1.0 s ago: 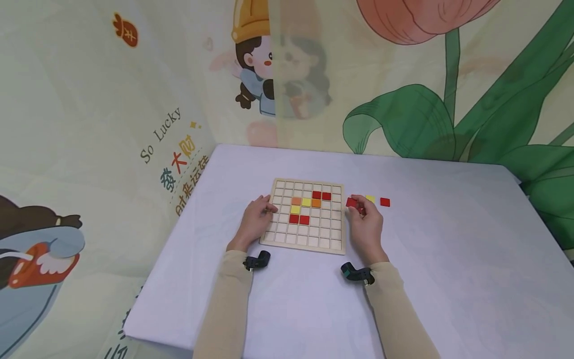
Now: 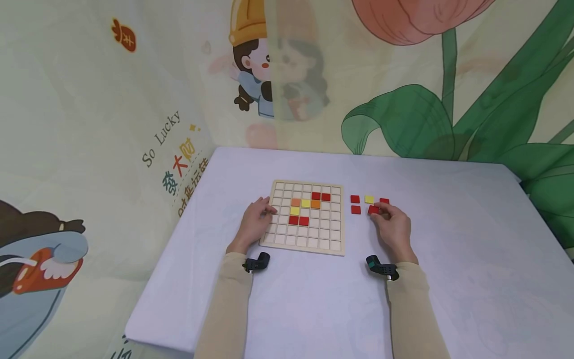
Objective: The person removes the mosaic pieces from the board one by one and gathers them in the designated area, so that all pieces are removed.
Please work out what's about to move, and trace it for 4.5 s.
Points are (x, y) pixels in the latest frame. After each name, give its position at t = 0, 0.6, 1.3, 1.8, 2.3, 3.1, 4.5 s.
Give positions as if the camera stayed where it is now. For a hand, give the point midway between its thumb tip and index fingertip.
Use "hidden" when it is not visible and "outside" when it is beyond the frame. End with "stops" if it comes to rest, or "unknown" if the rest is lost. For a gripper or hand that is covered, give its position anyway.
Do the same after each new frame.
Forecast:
right hand: (374, 209) (371, 210) (371, 210) (374, 209) (353, 205) (319, 218) (300, 222)

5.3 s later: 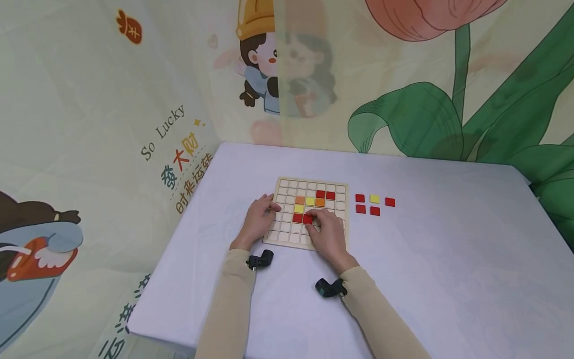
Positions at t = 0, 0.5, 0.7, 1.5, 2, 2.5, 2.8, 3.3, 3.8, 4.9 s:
red square mosaic tile: (308, 219) (309, 217) (311, 218) (335, 209) (354, 208) (379, 206) (390, 206) (393, 210) (391, 215) (391, 214)
right hand: (305, 219) (307, 217) (309, 217) (333, 209) (354, 208) (380, 206) (391, 206) (397, 210) stops

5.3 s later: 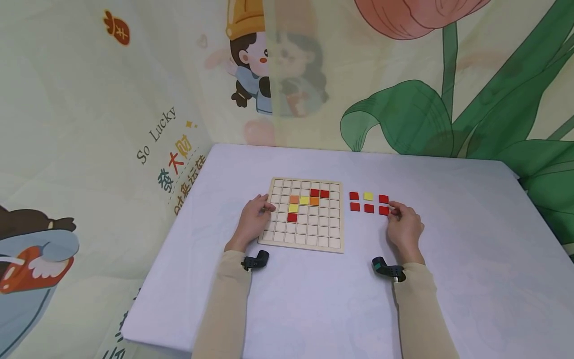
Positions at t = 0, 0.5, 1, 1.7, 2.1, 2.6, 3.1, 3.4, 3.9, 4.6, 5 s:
right hand: (391, 208) (368, 205) (340, 210) (305, 220) (296, 219) (290, 219) (291, 218) stops

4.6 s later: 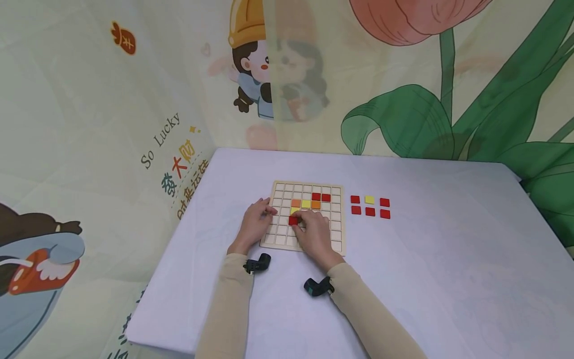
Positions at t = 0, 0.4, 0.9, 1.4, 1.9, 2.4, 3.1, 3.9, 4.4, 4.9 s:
red square mosaic tile: (293, 220) (297, 218) (315, 220) (336, 218) (349, 219) (356, 221) stops
right hand: (291, 220) (295, 218) (313, 221) (335, 218) (349, 219) (357, 221) (359, 222) (359, 222) (359, 222) (345, 218)

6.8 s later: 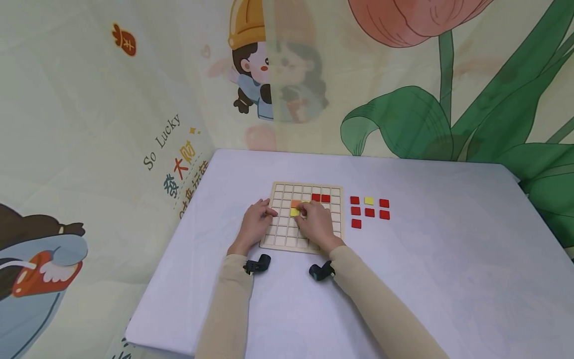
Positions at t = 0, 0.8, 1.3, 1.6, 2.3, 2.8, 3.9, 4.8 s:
yellow square mosaic tile: (294, 212) (295, 212) (294, 212) (294, 212) (301, 214) (318, 223) (351, 224) (369, 225)
right hand: (295, 213) (294, 213) (293, 213) (292, 213) (300, 216) (317, 224) (351, 224) (371, 224)

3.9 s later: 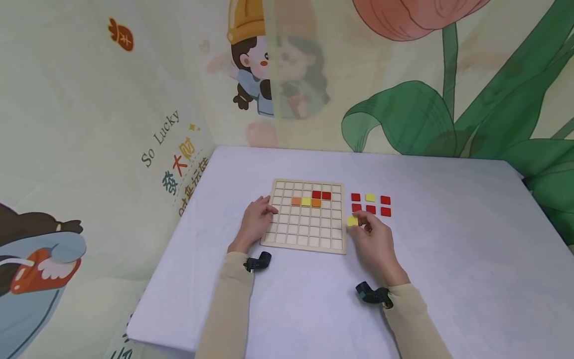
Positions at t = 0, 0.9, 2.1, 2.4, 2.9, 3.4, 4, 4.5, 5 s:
yellow square mosaic tile: (352, 221) (370, 222) stops
right hand: (352, 222) (372, 222) (372, 222) (373, 223) (375, 222) (364, 216) (340, 198) (327, 197) (326, 195)

